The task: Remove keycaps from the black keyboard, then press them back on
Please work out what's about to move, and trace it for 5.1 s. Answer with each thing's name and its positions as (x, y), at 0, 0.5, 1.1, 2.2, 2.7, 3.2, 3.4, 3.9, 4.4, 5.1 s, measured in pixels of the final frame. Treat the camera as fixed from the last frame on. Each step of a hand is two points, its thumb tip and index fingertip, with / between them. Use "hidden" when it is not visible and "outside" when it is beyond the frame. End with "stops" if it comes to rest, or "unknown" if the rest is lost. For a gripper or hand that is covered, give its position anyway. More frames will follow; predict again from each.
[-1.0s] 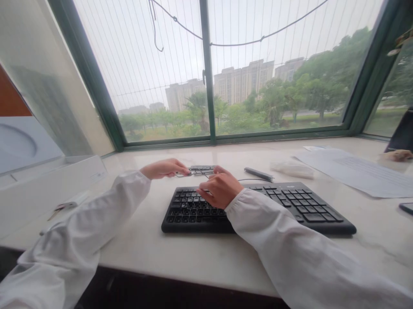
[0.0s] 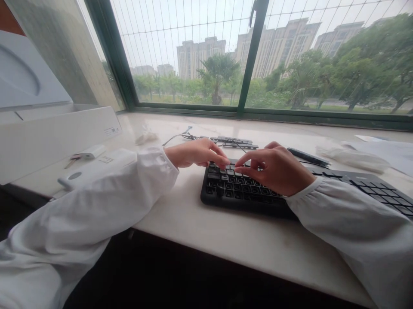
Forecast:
black keycap: (228, 167) (233, 161) (239, 154) (240, 145) (242, 145) (242, 148) (242, 149) (239, 162) (242, 167) (245, 163)
left hand: (231, 165)/(228, 167) (231, 156)/(228, 157) (241, 155)/(236, 156) (236, 153)/(240, 144) (235, 155)/(241, 144) (237, 155)/(241, 146) (237, 156)/(242, 146) (236, 165)/(238, 162) (238, 166)/(239, 164) (237, 162)/(241, 156)
right hand: (233, 170)/(237, 169) (222, 197)/(217, 189) (241, 156)/(242, 154) (243, 154)/(242, 144) (246, 151)/(246, 145) (244, 151)/(244, 149) (244, 153)/(244, 148) (239, 167)/(238, 167) (246, 164)/(235, 168) (247, 164)/(241, 172)

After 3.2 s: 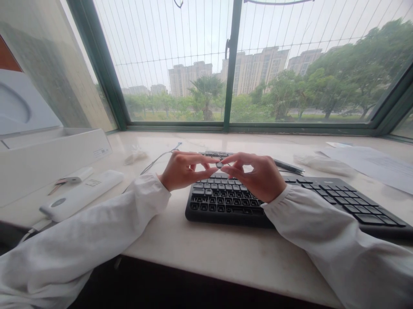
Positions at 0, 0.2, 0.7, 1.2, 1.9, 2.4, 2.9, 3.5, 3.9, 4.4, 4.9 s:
black keycap: (219, 165) (220, 165) (219, 177) (221, 181) (222, 178) (217, 191) (216, 191) (216, 194) (214, 193) (213, 194) (208, 193)
left hand: (216, 171)/(219, 162) (216, 172)/(220, 162) (216, 180)/(219, 177) (217, 181)/(219, 179) (215, 178)/(219, 172) (213, 175)/(215, 176) (213, 182)/(211, 186) (213, 194)/(195, 200) (213, 193)/(195, 198) (207, 189)/(198, 198) (197, 166)/(201, 174)
right hand: (221, 168)/(222, 165) (221, 169)/(222, 164) (219, 182)/(220, 181) (223, 179)/(217, 182) (222, 180)/(222, 186) (219, 192)/(219, 191) (219, 193)/(219, 191) (222, 194)/(224, 199) (225, 194)/(229, 201) (224, 194)/(227, 201) (222, 193)/(219, 197)

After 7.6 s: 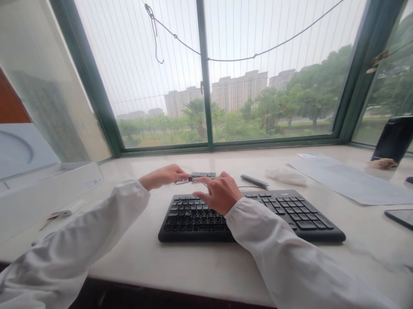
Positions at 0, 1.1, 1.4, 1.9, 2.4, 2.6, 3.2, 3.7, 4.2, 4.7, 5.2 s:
black keycap: hidden (193, 203) (194, 212) (193, 213) (192, 213) (192, 214) (194, 213) (194, 215) (193, 215) hidden hidden
right hand: (193, 193)/(195, 180) (195, 210)/(199, 208) (196, 213)/(199, 211) (199, 211)/(198, 210) (197, 212)/(198, 211) (197, 213)/(198, 212) (199, 214)/(202, 217) (198, 217)/(209, 221) (196, 218)/(209, 222) (200, 200)/(198, 202) (195, 213)/(203, 219)

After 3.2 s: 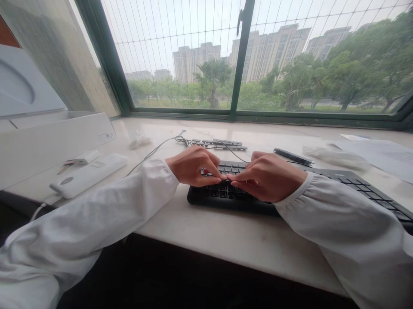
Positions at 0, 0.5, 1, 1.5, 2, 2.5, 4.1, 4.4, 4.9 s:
black keycap: hidden hidden hidden hidden hidden hidden hidden (212, 128) (226, 145)
left hand: (222, 182)/(223, 185) (223, 180)/(209, 188) (224, 183)/(210, 188) (216, 152)/(215, 157) (212, 148)/(208, 155) (203, 140)/(198, 146) unknown
right hand: (234, 182)/(235, 186) (234, 185)/(243, 191) (231, 185)/(243, 192) (243, 166)/(235, 169) (232, 180)/(237, 188) (231, 181)/(234, 186) (230, 178)/(234, 181) (235, 169)/(237, 174) (237, 154)/(237, 141)

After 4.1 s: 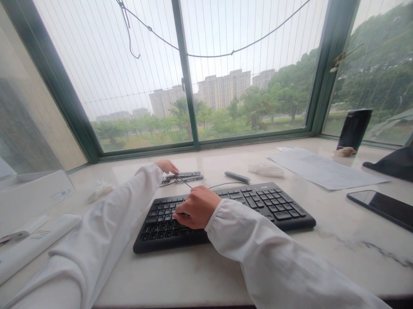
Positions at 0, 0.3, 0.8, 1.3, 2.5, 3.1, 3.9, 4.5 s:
black keycap: hidden (173, 165) (172, 184) (174, 197) (181, 213) (182, 216) stops
right hand: (175, 215)/(184, 216) (179, 205)/(187, 207) (179, 191)/(181, 179) (175, 200)/(176, 193) (181, 217)/(188, 214) stops

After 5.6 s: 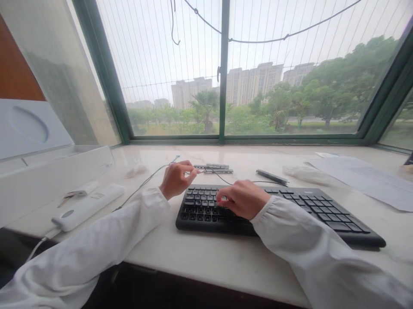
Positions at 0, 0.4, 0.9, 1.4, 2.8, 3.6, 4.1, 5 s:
black keycap: hidden hidden hidden (205, 157) (223, 190) (224, 195) (223, 204) (224, 206)
left hand: (196, 169)/(199, 175) (196, 160)/(194, 164) (210, 163)/(204, 164) (212, 158)/(204, 159) (222, 189)/(223, 190) (222, 193)/(223, 195) (219, 204)/(221, 205) (220, 208)/(221, 208)
right hand: (219, 200)/(217, 202) (219, 197)/(217, 195) (230, 191)/(227, 190) (230, 189)/(228, 188) (225, 195)/(226, 191) (228, 205)/(226, 202) (229, 204)/(226, 202) (229, 204)/(228, 206)

